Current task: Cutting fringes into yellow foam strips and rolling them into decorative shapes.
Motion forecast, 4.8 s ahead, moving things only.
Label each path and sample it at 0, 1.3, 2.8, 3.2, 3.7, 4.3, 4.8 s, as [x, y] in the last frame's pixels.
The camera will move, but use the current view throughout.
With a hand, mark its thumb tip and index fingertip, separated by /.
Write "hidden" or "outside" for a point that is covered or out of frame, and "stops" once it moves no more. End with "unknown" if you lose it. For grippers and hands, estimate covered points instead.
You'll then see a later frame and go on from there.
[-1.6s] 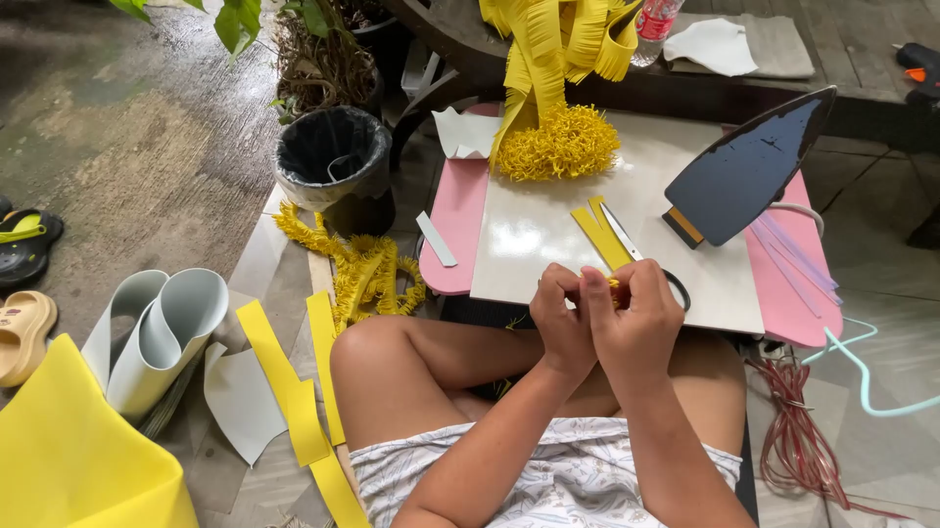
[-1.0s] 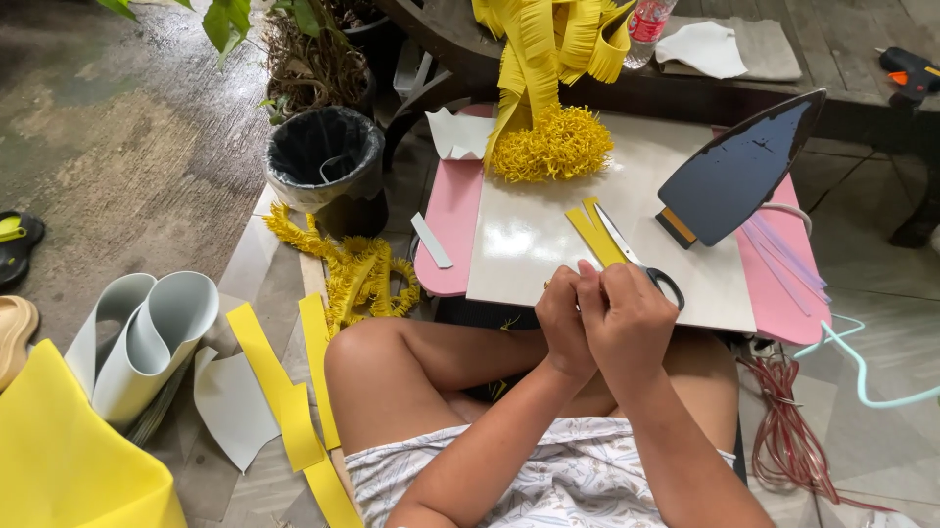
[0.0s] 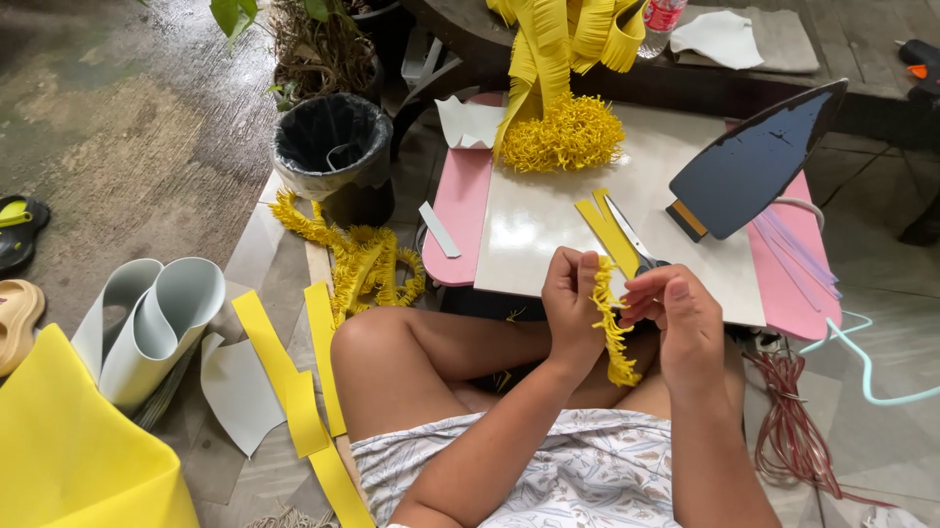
curly yellow fringed foam strip: [608, 323] [655, 318] [584, 284] [620, 295] [613, 293] [592, 297] [555, 290]
left hand: [587, 252]/[590, 279] [657, 294]/[643, 298] [554, 246]/[561, 256] [579, 263]/[613, 286] [597, 277]/[625, 308] [594, 284]/[613, 316] [529, 255]/[534, 281]
right hand: [682, 277]/[631, 285] [686, 286]/[659, 324] [591, 294]/[598, 289] [658, 252]/[640, 294] [617, 268]/[624, 299] [591, 282]/[612, 313] [608, 292]/[585, 299]

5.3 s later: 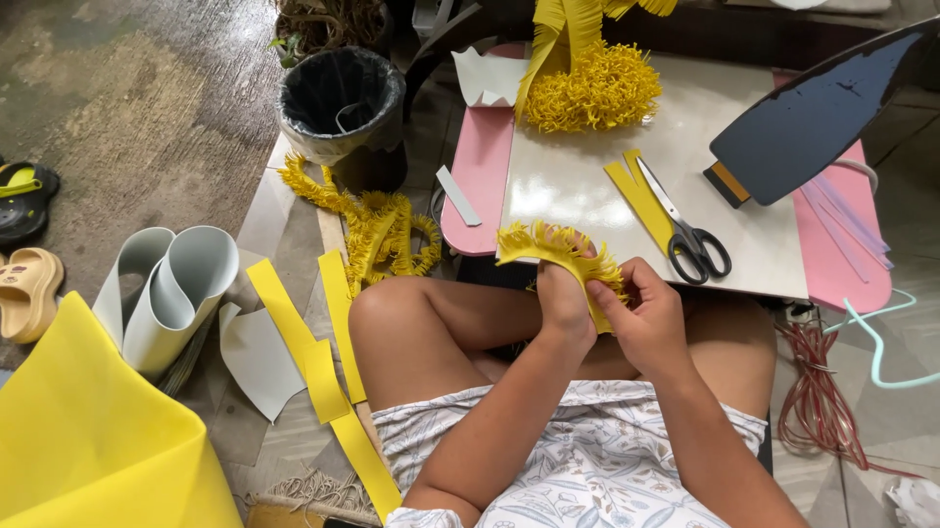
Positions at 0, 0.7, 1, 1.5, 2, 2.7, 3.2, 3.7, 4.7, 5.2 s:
curly yellow fringed foam strip: [570, 257] [569, 255] [563, 253] [558, 248] [582, 242] [638, 258] [588, 270] [630, 273] [669, 247] [655, 246]
left hand: [562, 225]/[579, 244] [558, 216]/[600, 245] [584, 233]/[594, 264] [571, 231]/[582, 273] [581, 247]/[605, 275] [615, 266]/[640, 288] [596, 253]/[599, 251] [620, 260]/[629, 255] [588, 251]/[568, 201] [541, 238]/[561, 212]
right hand: [590, 284]/[605, 292] [605, 294]/[616, 292] [598, 299]/[609, 277] [601, 302]/[620, 280] [605, 299]/[621, 293] [646, 282]/[669, 281] [700, 276]/[694, 264] [656, 298]/[667, 288] [750, 273]/[768, 236] [734, 271]/[759, 229]

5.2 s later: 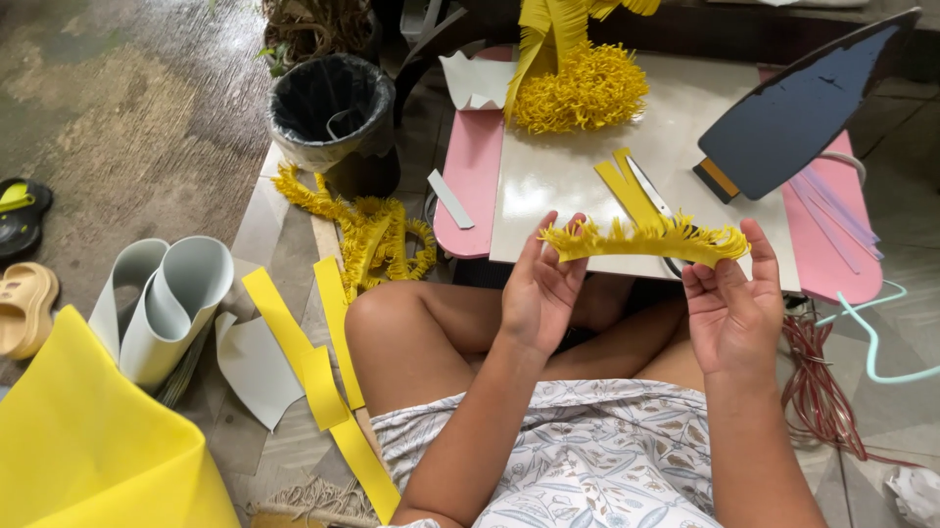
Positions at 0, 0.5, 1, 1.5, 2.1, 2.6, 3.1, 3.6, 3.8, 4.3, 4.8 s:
curly yellow fringed foam strip: [646, 242] [481, 310] [301, 262] [334, 277] stops
flat yellow fringed foam strip: hidden hidden hidden hidden outside [441, 49] [565, 184] [557, 186] [556, 188] [585, 226] [629, 198]
black-handled scissors: [662, 213] [662, 213] [662, 213] [662, 213] [662, 213] [662, 213] [662, 213] [670, 227] [668, 222] [727, 237] [861, 253]
left hand: [534, 237]/[553, 212] [463, 298]/[468, 273] [326, 270]/[310, 258] [516, 71]/[500, 38] outside [519, 85]/[495, 75] [587, 216]/[588, 213] [599, 209]/[593, 203] [600, 212]/[594, 207] [637, 260]/[632, 258] [682, 229]/[667, 225]
right hand: [724, 265]/[749, 223] [545, 361]/[535, 327] [538, 358]/[531, 339] [532, 361]/[530, 345] [522, 366]/[526, 351] [528, 354]/[526, 340] [571, 341]/[563, 337] [668, 257]/[682, 231] [675, 255]/[680, 231] [689, 270]/[743, 215] [796, 277]/[859, 256]

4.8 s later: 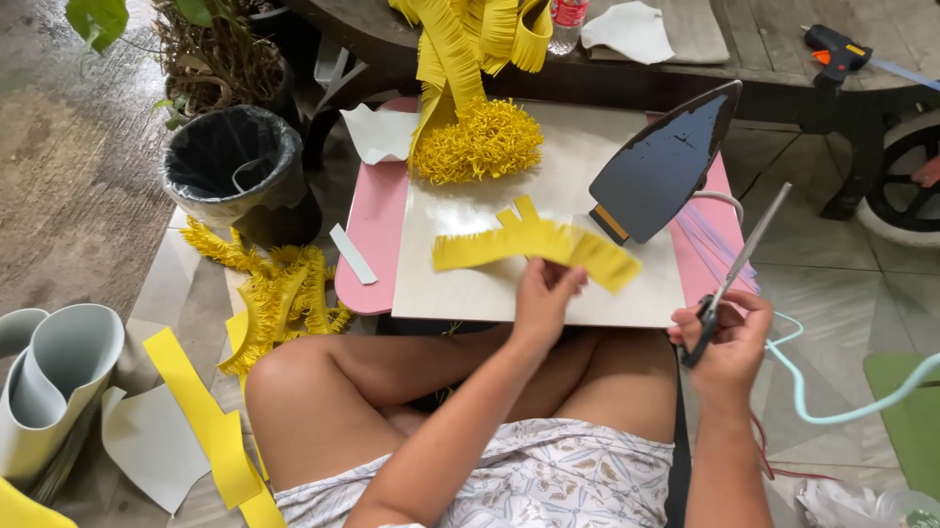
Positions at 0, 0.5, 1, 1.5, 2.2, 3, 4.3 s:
flat yellow fringed foam strip: [536, 242] [551, 183] [562, 185] [569, 188] [565, 181] [572, 185] [581, 187]
black-handled scissors: [724, 290] [676, 295] [670, 279] [683, 289] [675, 278] [676, 269] [668, 258]
left hand: [583, 270]/[572, 266] [585, 218]/[582, 221] [595, 224]/[588, 228] [600, 232]/[593, 234] [565, 198]/[549, 191] [560, 201]/[553, 198] [575, 214]/[551, 196]
right hand: [681, 311]/[729, 290] [677, 328]/[687, 302] [673, 310]/[682, 290] [690, 321]/[697, 299] [692, 297]/[698, 290] [703, 288]/[706, 286] [690, 270]/[698, 273]

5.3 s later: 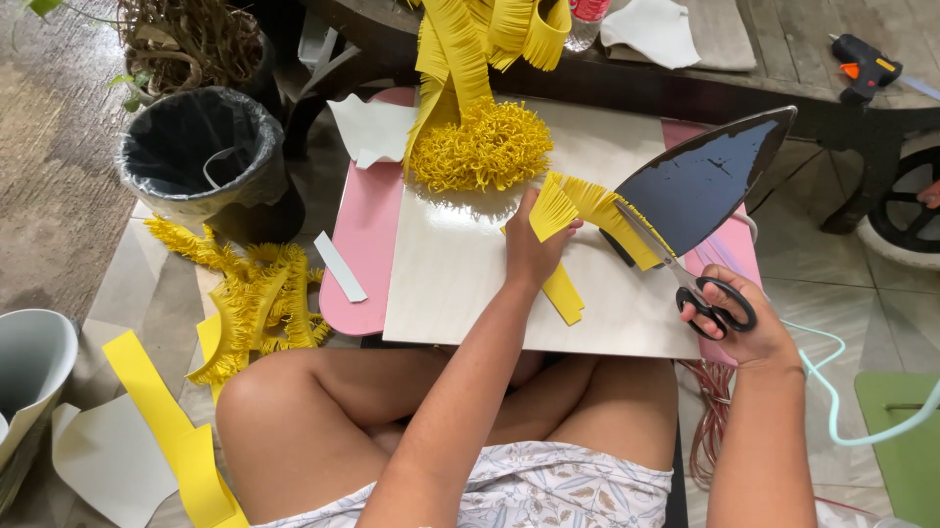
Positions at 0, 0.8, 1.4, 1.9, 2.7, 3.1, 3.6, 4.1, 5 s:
flat yellow fringed foam strip: [583, 198] [597, 206] stops
black-handled scissors: [683, 277] [678, 283] [682, 290] [679, 287] [677, 284] [676, 284] [664, 294] [677, 307] [698, 301]
left hand: [575, 225]/[558, 206] [578, 220]/[566, 225] stops
right hand: [712, 287]/[708, 290] [701, 288]/[701, 300] [708, 291]/[698, 297] [704, 291]/[701, 302] [701, 292]/[701, 303] [698, 297]/[696, 302] [678, 307]/[686, 318] [694, 321]/[707, 332] [727, 318]/[731, 327]

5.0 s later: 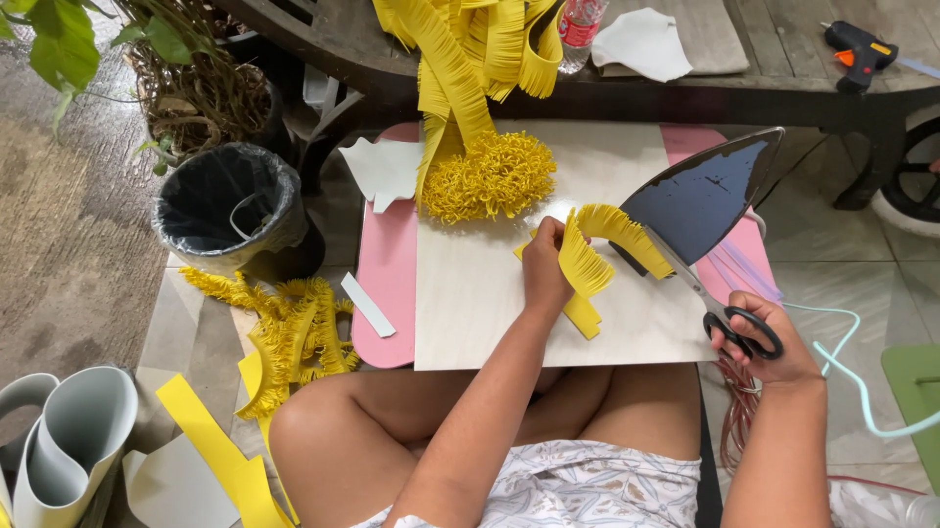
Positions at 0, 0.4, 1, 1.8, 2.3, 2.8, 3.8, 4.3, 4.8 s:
black-handled scissors: [708, 301] [700, 310] [690, 297] [693, 293] [675, 297] [678, 297] [691, 291] [694, 292] [684, 306]
right hand: [738, 317]/[743, 324] [726, 328]/[732, 330] [707, 309]/[724, 316] [716, 305]/[722, 312] [690, 313]/[704, 319] [694, 310]/[712, 316] [711, 301]/[716, 307] [716, 301]/[721, 309] [699, 321]/[714, 326]

